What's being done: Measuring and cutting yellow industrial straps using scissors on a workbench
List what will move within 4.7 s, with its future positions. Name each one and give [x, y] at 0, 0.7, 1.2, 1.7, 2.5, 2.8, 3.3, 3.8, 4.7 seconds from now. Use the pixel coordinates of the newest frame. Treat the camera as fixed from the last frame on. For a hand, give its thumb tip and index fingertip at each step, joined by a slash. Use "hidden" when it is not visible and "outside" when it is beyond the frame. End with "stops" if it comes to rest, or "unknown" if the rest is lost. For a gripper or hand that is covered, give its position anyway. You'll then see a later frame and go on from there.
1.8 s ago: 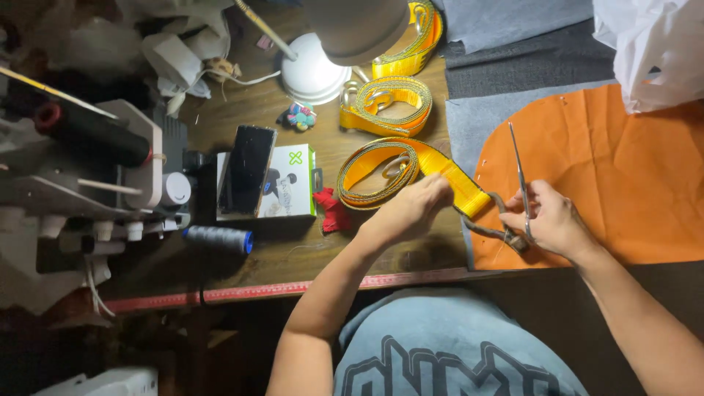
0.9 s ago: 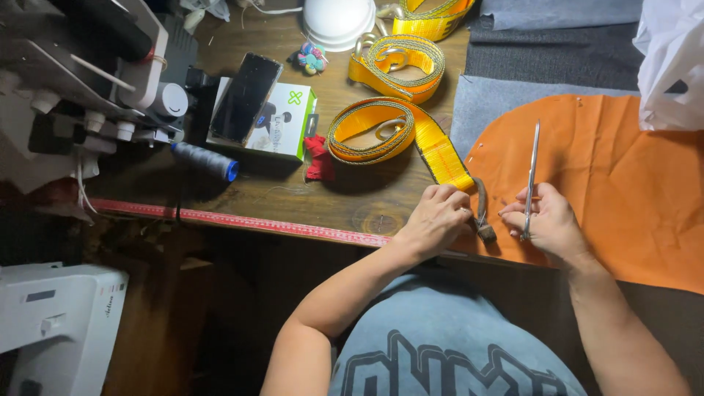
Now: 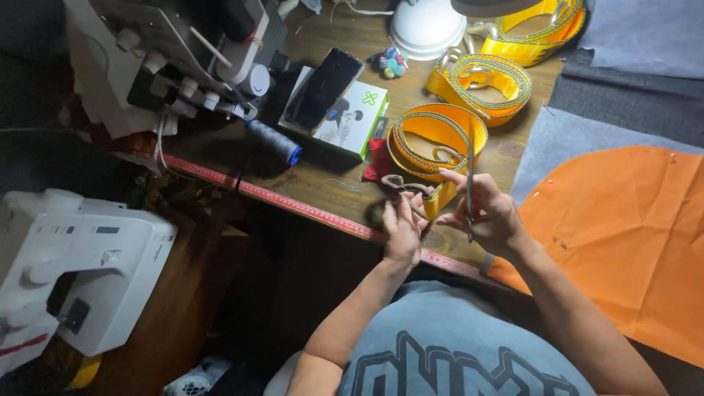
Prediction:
metal scissors: [470, 185] [493, 196] [521, 240] [507, 201] [486, 146] [512, 166] [664, 216] [657, 232] [657, 232]
yellow strap with metal hook: [436, 145] [437, 141] [438, 141] [436, 143] [435, 141] [437, 140] [437, 140] [423, 130] [428, 187]
left hand: [401, 192]/[411, 193] [427, 201]/[427, 191] [421, 214]/[422, 208] [430, 235]/[427, 232] [433, 229]/[433, 233] [383, 230]/[387, 239] [276, 269]/[268, 272] [443, 207]/[414, 179] [398, 205]/[395, 181]
right hand: [432, 217]/[453, 190] [463, 208]/[473, 182] [527, 256]/[536, 241] [528, 220]/[499, 219] [519, 144]/[493, 159] [557, 179]/[522, 178] [685, 266]/[682, 226] [418, 166]/[427, 124] [418, 239]/[414, 190]

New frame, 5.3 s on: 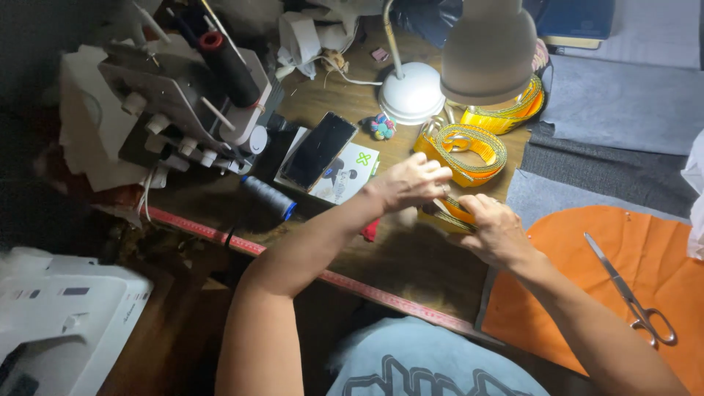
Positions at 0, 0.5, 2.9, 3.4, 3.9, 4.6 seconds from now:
metal scissors: [627, 294] [627, 294] [627, 294] [627, 294] [627, 283] [643, 363]
yellow strap with metal hook: [451, 213] [440, 180] [449, 184] stops
yellow strap with black lettering: hidden hidden outside [605, 201] [655, 225] [612, 206]
left hand: [432, 196]/[442, 183] [393, 144]/[407, 130] [566, 252]/[554, 256] [459, 280]/[465, 235] [434, 302]/[442, 285] [416, 253]/[431, 256]
right hand: [457, 241]/[458, 203] [451, 197]/[473, 167] outside [649, 285]/[685, 269] [635, 320]/[650, 303] outside/[664, 379]

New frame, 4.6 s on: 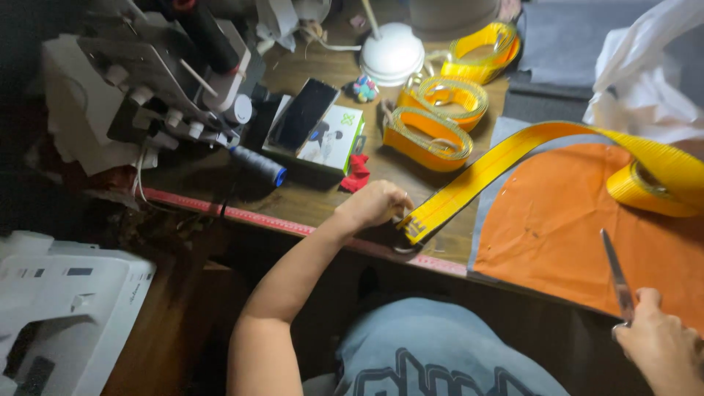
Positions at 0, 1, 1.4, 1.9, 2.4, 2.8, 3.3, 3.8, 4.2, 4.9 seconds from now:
metal scissors: [623, 293] [455, 276] [460, 272] [452, 260] [449, 251] [451, 253] [448, 255] [469, 273] [477, 260] [468, 271]
yellow strap with black lettering: [572, 134] [520, 126] [519, 126] [515, 126] [507, 127] [504, 128] [501, 131] [512, 126] [520, 129] [531, 169]
left hand: [396, 207]/[411, 208] [401, 209]/[399, 203] [413, 230]/[397, 217] [397, 208]/[391, 205] [398, 233]/[395, 221] [392, 219]/[388, 221] [354, 221]/[356, 221] [378, 261]/[400, 240] [378, 246]/[391, 212] [380, 212]/[383, 215]
right hand: [620, 330]/[641, 303] [454, 314]/[477, 301] [465, 307]/[482, 296] [459, 288]/[471, 274] [459, 277]/[472, 267] [471, 269]/[474, 268] [452, 284]/[467, 275] [449, 295]/[466, 286] [438, 277]/[450, 272] [448, 290]/[461, 284]

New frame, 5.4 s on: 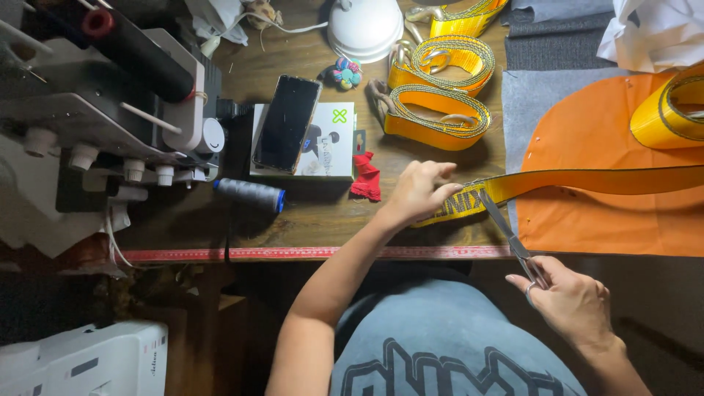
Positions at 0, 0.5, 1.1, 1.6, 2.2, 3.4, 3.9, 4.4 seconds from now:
metal scissors: [514, 241] [531, 240] [531, 219] [521, 203] [561, 227] [467, 245] [472, 242] [568, 248]
yellow strap with black lettering: [583, 179] [595, 178] [594, 181] [591, 182] [575, 182] [560, 179] [565, 178] [581, 181]
left hand: [462, 188]/[454, 168] [471, 176]/[471, 180] [471, 180]/[472, 175] [470, 173]/[477, 172] [340, 232]/[325, 237] [418, 213]/[411, 217] [418, 211]/[413, 216] [349, 268]/[338, 271]
right hand: [512, 282]/[533, 262] [542, 281]/[570, 271] [543, 264]/[566, 237] [533, 230]/[547, 216] [558, 275]/[580, 253] [483, 267]/[494, 260] [487, 269]/[502, 258] [551, 286]/[575, 264]

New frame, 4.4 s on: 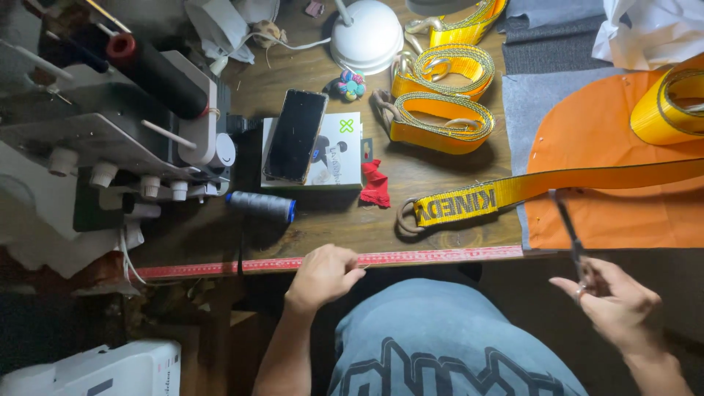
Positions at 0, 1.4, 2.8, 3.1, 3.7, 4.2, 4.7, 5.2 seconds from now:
metal scissors: [575, 244] outside stops
yellow strap with black lettering: [583, 177] [649, 180] outside [682, 100] [680, 81] outside outside outside
left hand: [360, 273]/[350, 277] [455, 202]/[432, 178] [614, 229]/[611, 214] [667, 155]/[650, 143] [673, 68]/[671, 91] [670, 69]/outside outside outside
right hand: [562, 282]/[584, 259] [474, 185]/[496, 183] [677, 142]/[655, 137] [652, 128]/[651, 130] [639, 159]/[638, 134] outside outside outside

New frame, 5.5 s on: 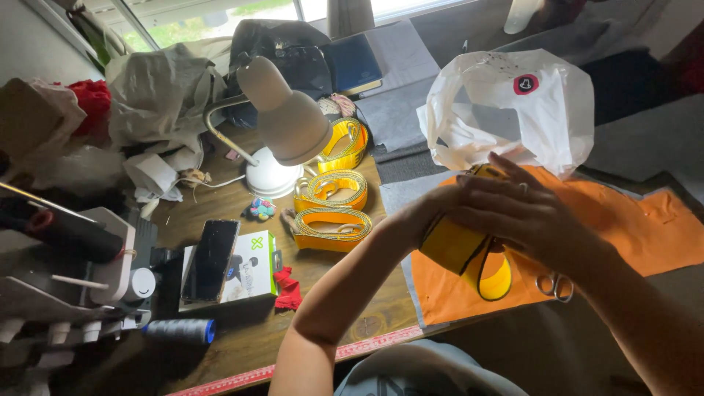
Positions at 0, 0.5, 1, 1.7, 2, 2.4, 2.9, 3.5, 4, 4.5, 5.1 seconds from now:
yellow strap with black lettering: [468, 242] [492, 222] [510, 215] [460, 231] [450, 219] [468, 229] [440, 186] [398, 171] [408, 176] [433, 158] [397, 166]
left hand: [464, 181]/[498, 189] [486, 233]/[475, 195] [493, 265]/[498, 271] [469, 204]/[466, 218] [447, 202]/[458, 201] [442, 284]/[460, 228] [439, 207]/[418, 160] [406, 153]/[386, 131] [351, 149]/[369, 139] [446, 182]/[425, 164] [381, 146]/[416, 157]
right hand: [479, 225]/[459, 208] [491, 210]/[483, 183] [473, 205]/[504, 158] [476, 260]/[467, 245] [447, 271]/[464, 229] [509, 209]/[496, 193] [468, 192]/[476, 178] [418, 225]/[413, 176] [442, 197]/[442, 166] [452, 170]/[456, 125] [433, 209]/[448, 166]

